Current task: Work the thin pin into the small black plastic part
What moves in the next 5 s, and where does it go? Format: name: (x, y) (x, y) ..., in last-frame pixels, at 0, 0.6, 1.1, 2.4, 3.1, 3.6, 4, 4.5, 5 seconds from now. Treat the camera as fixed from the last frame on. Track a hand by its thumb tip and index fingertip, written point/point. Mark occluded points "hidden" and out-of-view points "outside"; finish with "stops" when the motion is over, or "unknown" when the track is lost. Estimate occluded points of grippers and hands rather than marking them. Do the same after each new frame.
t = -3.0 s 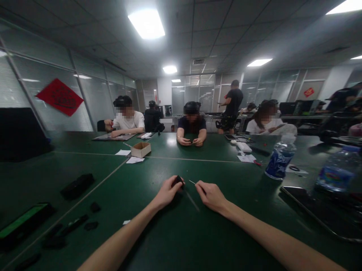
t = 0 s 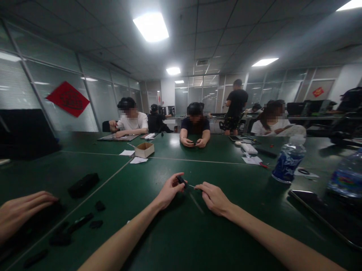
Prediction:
left hand: (186, 184)/(184, 174) (180, 178)/(182, 172) (180, 178)/(182, 171) stops

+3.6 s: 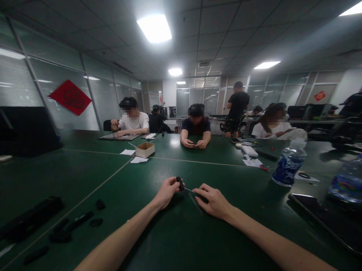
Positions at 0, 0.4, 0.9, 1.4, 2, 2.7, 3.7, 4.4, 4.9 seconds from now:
small black plastic part: (180, 183) (181, 183) (181, 181) (181, 182) (181, 182) (182, 183) (182, 182) (187, 189) (181, 182)
thin metal pin tool with black handle: (193, 191) (194, 191) (195, 190) (194, 190) (195, 191) (196, 192) (198, 191) (204, 181) (196, 191)
left hand: (182, 183)/(184, 181) (183, 182)/(183, 179) (182, 180)/(184, 177) (183, 181)/(185, 180) (182, 181)/(184, 179) (184, 185)/(186, 179) (184, 183)/(187, 180) (190, 190)/(193, 191) (183, 181)/(185, 178)
right hand: (197, 198)/(192, 193) (198, 198)/(193, 192) (198, 196)/(193, 191) (198, 197)/(193, 192) (198, 195)/(194, 191) (198, 197)/(194, 195) (198, 194)/(196, 195) (204, 182)/(202, 186) (197, 194)/(195, 194)

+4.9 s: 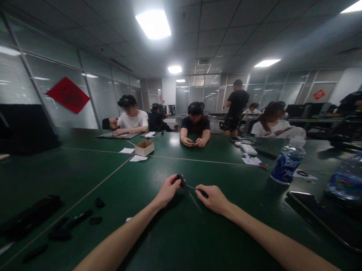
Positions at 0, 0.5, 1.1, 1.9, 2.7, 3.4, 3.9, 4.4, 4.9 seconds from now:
left hand: (183, 179)/(184, 176) (183, 181)/(185, 177) (185, 186)/(187, 178) (185, 185)/(188, 181) (185, 183)/(187, 182) stops

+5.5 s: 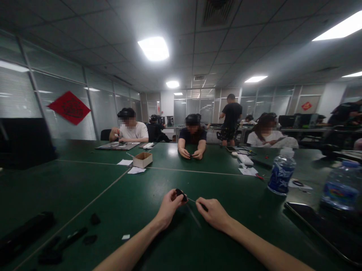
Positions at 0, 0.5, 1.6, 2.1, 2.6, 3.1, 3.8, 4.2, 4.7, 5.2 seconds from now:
small black plastic part: (181, 196) (180, 196) (180, 197) (180, 197) (180, 196) (181, 199) (179, 201) (177, 203) (178, 204) hidden
thin metal pin tool with black handle: (197, 202) (196, 203) (196, 202) (195, 203) (196, 202) (209, 186) (201, 192) (213, 183) (221, 181) (238, 178)
left hand: (184, 193)/(184, 193) (185, 195)/(183, 195) (186, 193)/(186, 198) (186, 193)/(186, 199) (186, 192)/(186, 201) (187, 201)/(188, 205) (183, 203)/(183, 198) (183, 193)/(178, 203) (182, 191)/(181, 202) (199, 202)/(194, 205)
right hand: (197, 204)/(196, 209) (197, 205)/(195, 209) (197, 204)/(196, 208) (196, 205)/(194, 208) (195, 204)/(196, 210) (208, 185)/(208, 194) (199, 195)/(200, 197) (212, 190)/(212, 190) (220, 185)/(220, 185) (233, 179)/(232, 181)

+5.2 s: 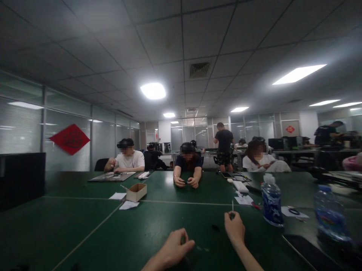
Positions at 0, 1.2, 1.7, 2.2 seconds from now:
thin metal pin tool with black handle: (232, 210) (227, 206) stops
small flat black plastic cover: (215, 227) (193, 233) (160, 249) (117, 270)
left hand: (193, 241)/(189, 245) (192, 239)/(192, 239) unknown
right hand: (228, 212)/(228, 214) (223, 208)/(222, 209) stops

